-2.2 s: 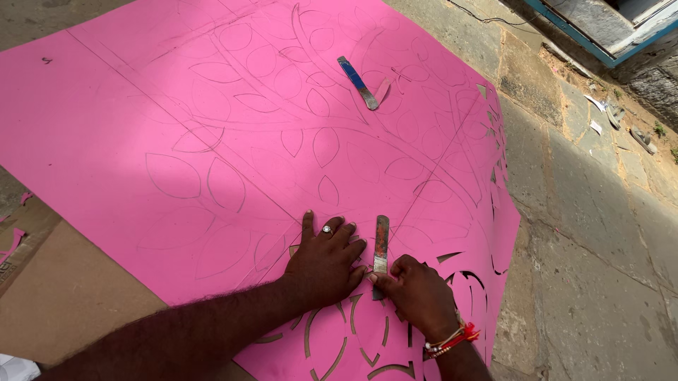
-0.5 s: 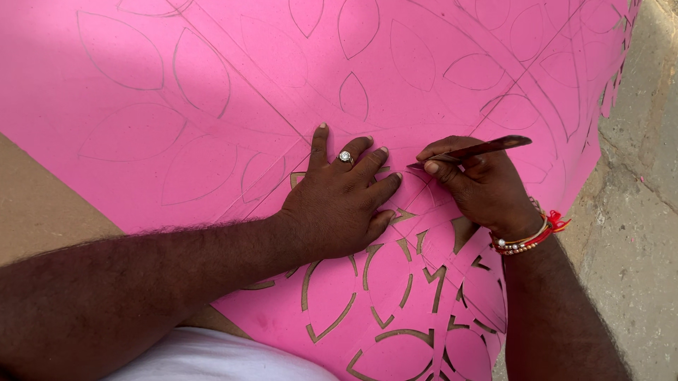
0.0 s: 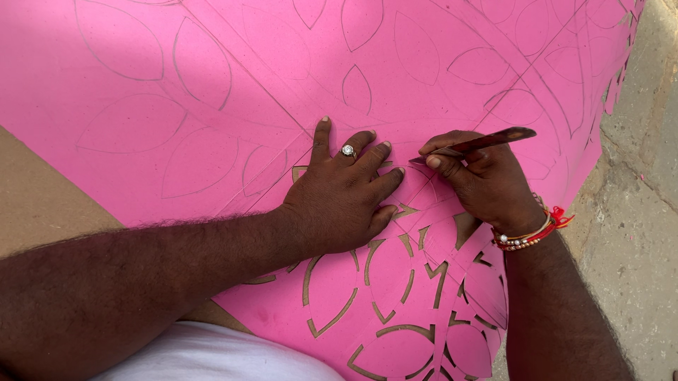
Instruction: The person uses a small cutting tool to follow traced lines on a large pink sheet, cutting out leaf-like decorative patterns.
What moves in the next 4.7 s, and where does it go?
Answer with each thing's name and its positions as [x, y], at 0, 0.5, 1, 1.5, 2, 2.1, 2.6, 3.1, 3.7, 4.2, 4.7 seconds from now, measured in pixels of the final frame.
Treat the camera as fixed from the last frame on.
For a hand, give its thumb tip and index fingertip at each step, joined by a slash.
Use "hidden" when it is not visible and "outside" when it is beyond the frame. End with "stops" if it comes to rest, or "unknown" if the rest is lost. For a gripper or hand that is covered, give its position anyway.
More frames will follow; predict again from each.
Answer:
red-handled cutting knife: [472, 145] [469, 150] [448, 129] [454, 131] [464, 132] [470, 132] [488, 138] [479, 143] [475, 142] [466, 132] [470, 134]
right hand: [429, 160]/[425, 150] [426, 164]/[420, 154] [412, 159]/[413, 161] [419, 162]/[417, 162] [428, 165]/[425, 163] [434, 168]/[431, 162] [439, 171]/[438, 170] [425, 158]/[422, 158] stops

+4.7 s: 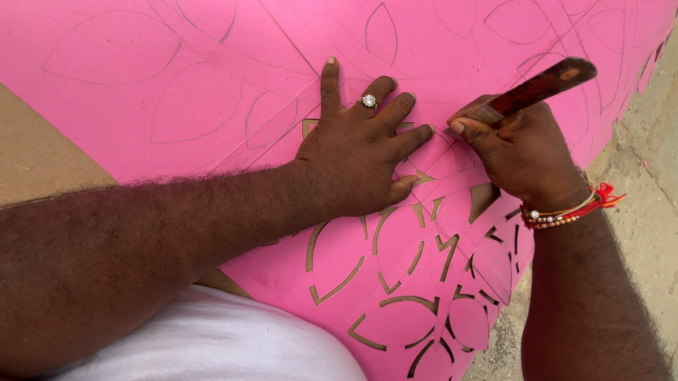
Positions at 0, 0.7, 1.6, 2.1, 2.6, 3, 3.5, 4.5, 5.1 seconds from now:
red-handled cutting knife: [518, 97] [529, 104] [536, 142] [540, 115] [540, 112] [524, 94] [533, 109] [526, 143] [526, 148]
left hand: [411, 182]/[422, 125] [413, 184]/[421, 127] [412, 187]/[419, 130] [415, 188]/[425, 130] [413, 186]/[426, 130] [412, 187]/[425, 130] [413, 186]/[423, 130] [414, 191]/[421, 133] [418, 195]/[427, 134]
right hand: [455, 124]/[453, 125] [462, 132]/[467, 144] [472, 162]/[473, 176] [468, 129]/[467, 131] [468, 131]/[467, 135] [465, 131]/[468, 136] [471, 143]/[476, 158] [469, 157]/[470, 170] [469, 162]/[470, 175]

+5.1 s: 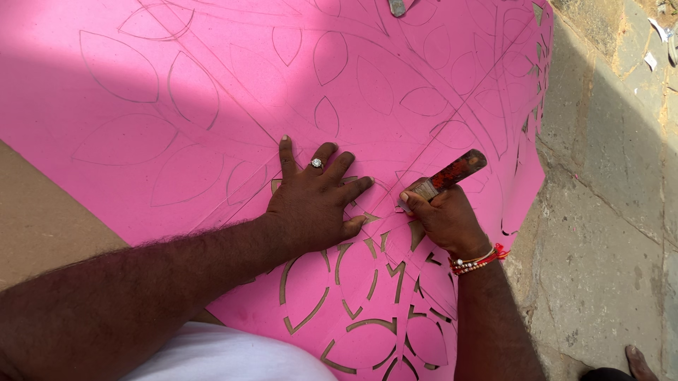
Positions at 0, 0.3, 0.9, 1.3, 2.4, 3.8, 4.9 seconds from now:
red-handled cutting knife: [442, 180] [442, 178] [447, 187] [456, 186] [434, 152] [453, 189] [446, 179]
left hand: [364, 224]/[366, 177] [365, 223]/[367, 176] [365, 222]/[366, 178] [361, 220]/[365, 175] [365, 221]/[365, 176] [364, 221]/[368, 175] [386, 217]/[382, 173]
right hand: [403, 195]/[407, 206] [404, 193]/[408, 206] [405, 195]/[407, 206] [412, 190]/[408, 200] [396, 175]/[399, 183] [410, 191]/[408, 206] [403, 185]/[403, 201]

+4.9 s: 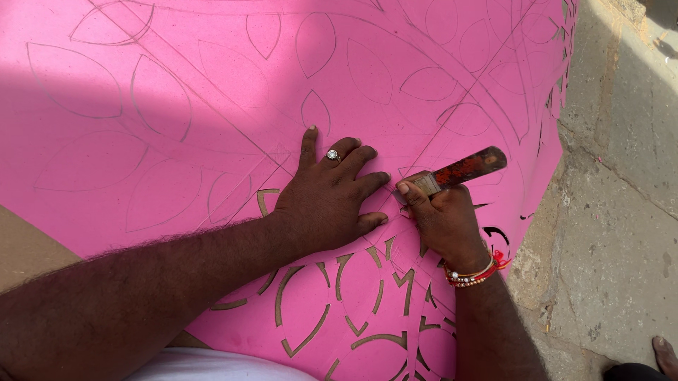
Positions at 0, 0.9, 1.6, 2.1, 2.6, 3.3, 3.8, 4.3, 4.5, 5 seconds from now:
red-handled cutting knife: [449, 176] [446, 179] [449, 180] [446, 174] [466, 192] [458, 190] [442, 172] [429, 148] [431, 147] [429, 132]
left hand: [384, 223]/[378, 174] [378, 223]/[375, 172] [378, 222]/[375, 173] [379, 221]/[374, 170] [378, 220]/[375, 168] [364, 184]/[359, 167] [364, 176]/[360, 167] [367, 180]/[363, 168] stops
right hand: [402, 185]/[403, 202] [403, 198]/[409, 211] [400, 187]/[405, 208] [405, 196]/[408, 209] [414, 194]/[412, 203] [409, 188]/[403, 193] [395, 173]/[389, 185] [385, 162]/[384, 167] [387, 164]/[385, 167] [386, 155]/[385, 167]

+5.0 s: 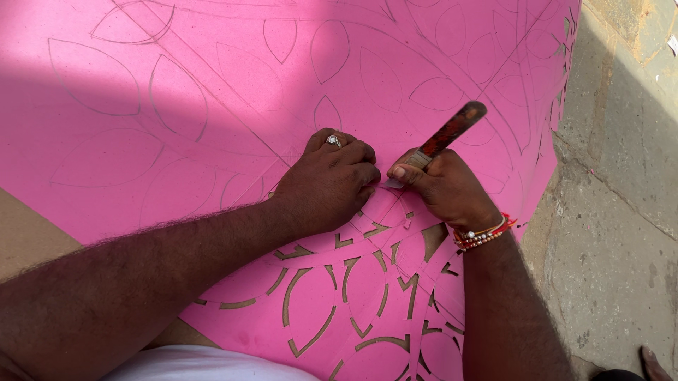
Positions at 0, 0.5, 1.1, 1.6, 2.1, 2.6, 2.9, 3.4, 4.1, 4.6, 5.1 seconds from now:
red-handled cutting knife: [435, 145] [476, 217] [475, 214] [465, 210] [464, 212] [464, 217] [481, 212] [462, 212] [460, 212] [459, 213] [461, 222]
left hand: [374, 192]/[372, 179] [375, 203]/[377, 184] [385, 213]/[389, 199] [384, 212]/[390, 199] [386, 212]/[390, 198] [382, 214]/[394, 177] [378, 219]/[395, 177] [382, 219]/[395, 182] [381, 218]/[393, 179] [379, 219]/[394, 182] [384, 228]/[383, 197]
right hand: [394, 166]/[391, 178] [428, 208]/[422, 233] [427, 202]/[415, 237] [418, 204]/[410, 237] [416, 206]/[407, 232] [418, 207]/[409, 211] [439, 193]/[424, 196] [417, 206]/[409, 218] [417, 206]/[414, 238] [415, 205]/[408, 212] [419, 206]/[407, 214]

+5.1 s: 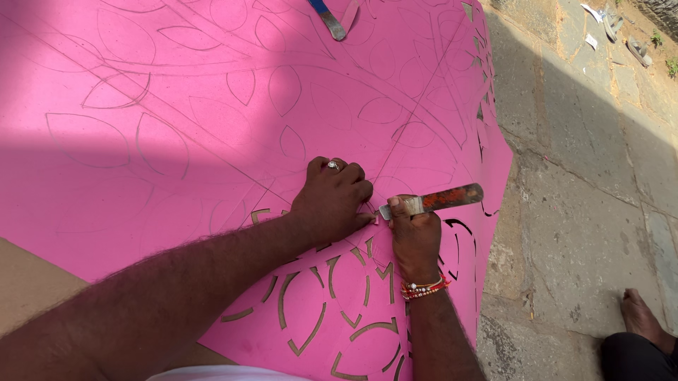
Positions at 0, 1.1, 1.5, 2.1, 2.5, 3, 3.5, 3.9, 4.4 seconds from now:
red-handled cutting knife: [431, 202] [448, 219] [449, 220] [452, 227] [455, 234] [456, 232] [453, 227] [447, 225] [418, 202]
small curved pink paper cutout: hidden hidden hidden hidden hidden [347, 186] [336, 178] [267, 143] [156, 88]
left hand: [369, 221]/[363, 197] [359, 225]/[359, 209] [359, 209]/[357, 200] [367, 225]/[362, 220] [366, 219]/[363, 210] [345, 185]/[346, 187] [335, 170]/[338, 173] [287, 108]/[276, 68] [345, 224]/[344, 197]
right hand: [394, 197]/[387, 208] [412, 206]/[404, 205] [413, 206]/[405, 205] [417, 209]/[409, 209] [421, 216]/[412, 215] [420, 218]/[413, 215] [418, 211]/[410, 209] [409, 209]/[400, 211] [384, 206]/[379, 222]

